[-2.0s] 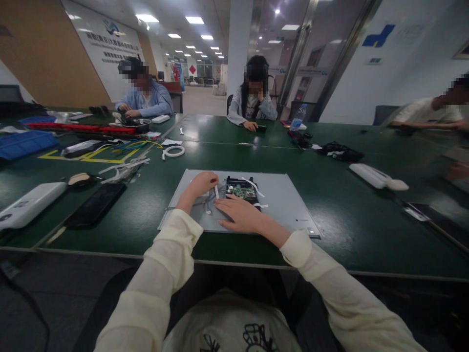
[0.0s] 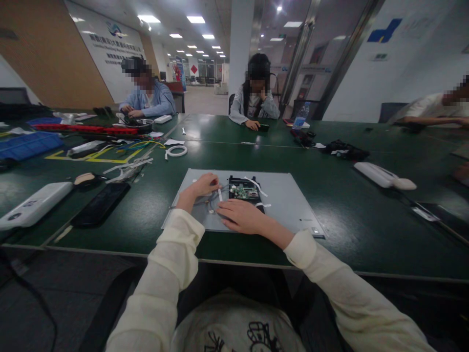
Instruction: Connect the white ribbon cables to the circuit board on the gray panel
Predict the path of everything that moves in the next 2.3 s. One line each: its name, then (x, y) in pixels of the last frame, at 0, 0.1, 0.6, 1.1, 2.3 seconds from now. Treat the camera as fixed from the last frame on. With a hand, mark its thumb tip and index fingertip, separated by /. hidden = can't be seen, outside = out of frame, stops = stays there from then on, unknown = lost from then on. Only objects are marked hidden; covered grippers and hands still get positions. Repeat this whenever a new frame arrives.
gray metal panel: (245, 202) (245, 202) (245, 202) (245, 202) (259, 198)
white ribbon strip: (220, 195) (220, 193) (221, 191) (224, 181) (224, 181)
left hand: (220, 187)/(217, 187) (219, 185)/(217, 186) (217, 182)/(217, 184) (215, 178)/(216, 180) (206, 174)/(208, 171)
right hand: (223, 222)/(216, 214) (223, 222)/(217, 214) (225, 217)/(220, 216) (223, 237)/(212, 227) (228, 215)/(219, 206)

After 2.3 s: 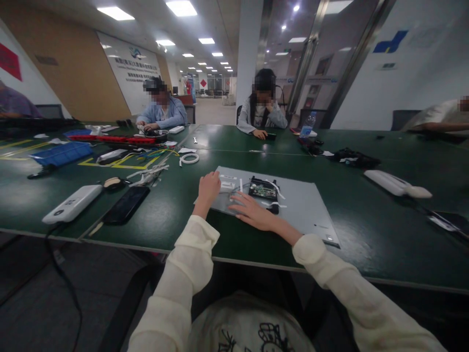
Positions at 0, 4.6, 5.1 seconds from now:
gray metal panel: (267, 202) hidden (353, 200)
left hand: (218, 179)/(220, 176) (240, 195)/(243, 193) (240, 195)/(243, 193)

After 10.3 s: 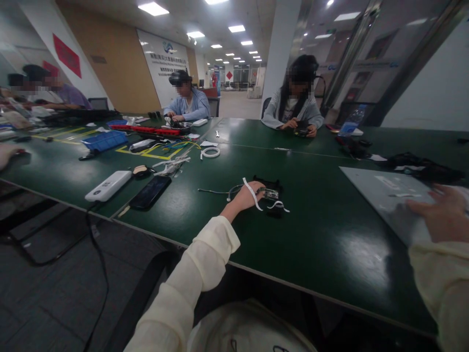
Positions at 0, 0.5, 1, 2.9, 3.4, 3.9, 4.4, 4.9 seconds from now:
left hand: (264, 193)/(267, 189) (263, 193)/(267, 189) (264, 192)/(267, 188) (263, 193)/(267, 181) (264, 195)/(267, 181) (262, 204)/(266, 187) stops

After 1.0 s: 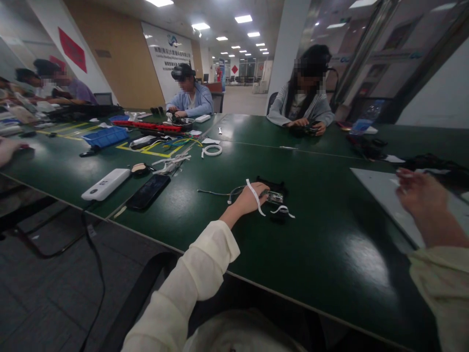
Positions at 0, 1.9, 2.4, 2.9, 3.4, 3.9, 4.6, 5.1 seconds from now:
wavy white ribbon strip: (283, 208) (283, 208) (283, 208) (283, 208) (283, 208) (283, 208) (290, 201) (287, 206)
left hand: (267, 196)/(271, 191) (266, 197)/(271, 184) (267, 199)/(270, 184) (265, 209)/(270, 190) (264, 207)/(269, 189) (264, 207)/(269, 190) (266, 200)/(274, 184) (283, 202)/(278, 209)

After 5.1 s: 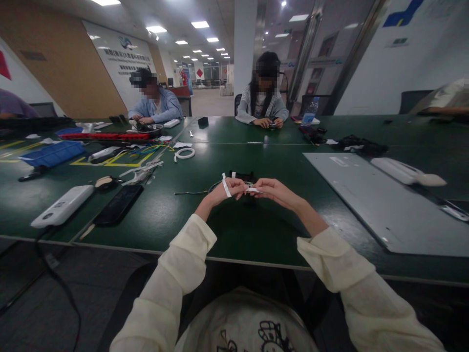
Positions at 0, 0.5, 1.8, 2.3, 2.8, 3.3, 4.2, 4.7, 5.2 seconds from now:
gray metal panel: (375, 198) (375, 198) (375, 198) (375, 198) (375, 198) (375, 198) (376, 198) (356, 197) (339, 194)
left hand: (249, 186)/(247, 193) (248, 188)/(245, 194) (248, 191)/(244, 196) (248, 192)/(247, 195) (244, 186)/(240, 194) (237, 184)/(239, 183) (239, 193)/(239, 181) stops
right hand: (256, 190)/(255, 191) (251, 191)/(245, 187) (252, 194)/(254, 197) (255, 192)/(253, 186) (256, 195)/(253, 186) (256, 194)/(258, 184) (310, 180)/(318, 176) (300, 179)/(301, 173) (291, 180)/(287, 176)

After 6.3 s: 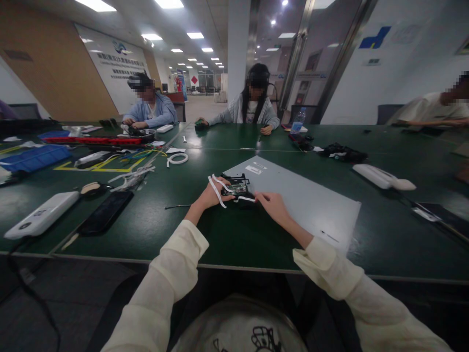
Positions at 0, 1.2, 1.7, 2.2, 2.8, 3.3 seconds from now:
gray metal panel: (293, 200) (294, 200) (288, 199) (270, 207) (247, 207) (247, 206)
circuit board in black frame: (237, 187) (226, 178) (218, 171) (225, 174) (248, 196) (247, 196)
white ribbon strip: (221, 183) (210, 178) (199, 172) (206, 174) (237, 192) (236, 198)
long white ribbon strip: (217, 192) (207, 187) (198, 182) (203, 184) (232, 201) (230, 206)
wavy white ribbon strip: (247, 198) (255, 179) (245, 185) (230, 207) (215, 225) (215, 224)
left hand: (233, 197)/(231, 186) (224, 190)/(221, 180) (216, 181)/(212, 172) (222, 185)/(219, 175) (247, 207)/(245, 194) (239, 206)/(243, 194)
right hand: (255, 193)/(254, 203) (250, 203)/(254, 184) (244, 216)/(246, 193) (241, 242)/(232, 213) (239, 265)/(219, 236) (239, 263)/(220, 236)

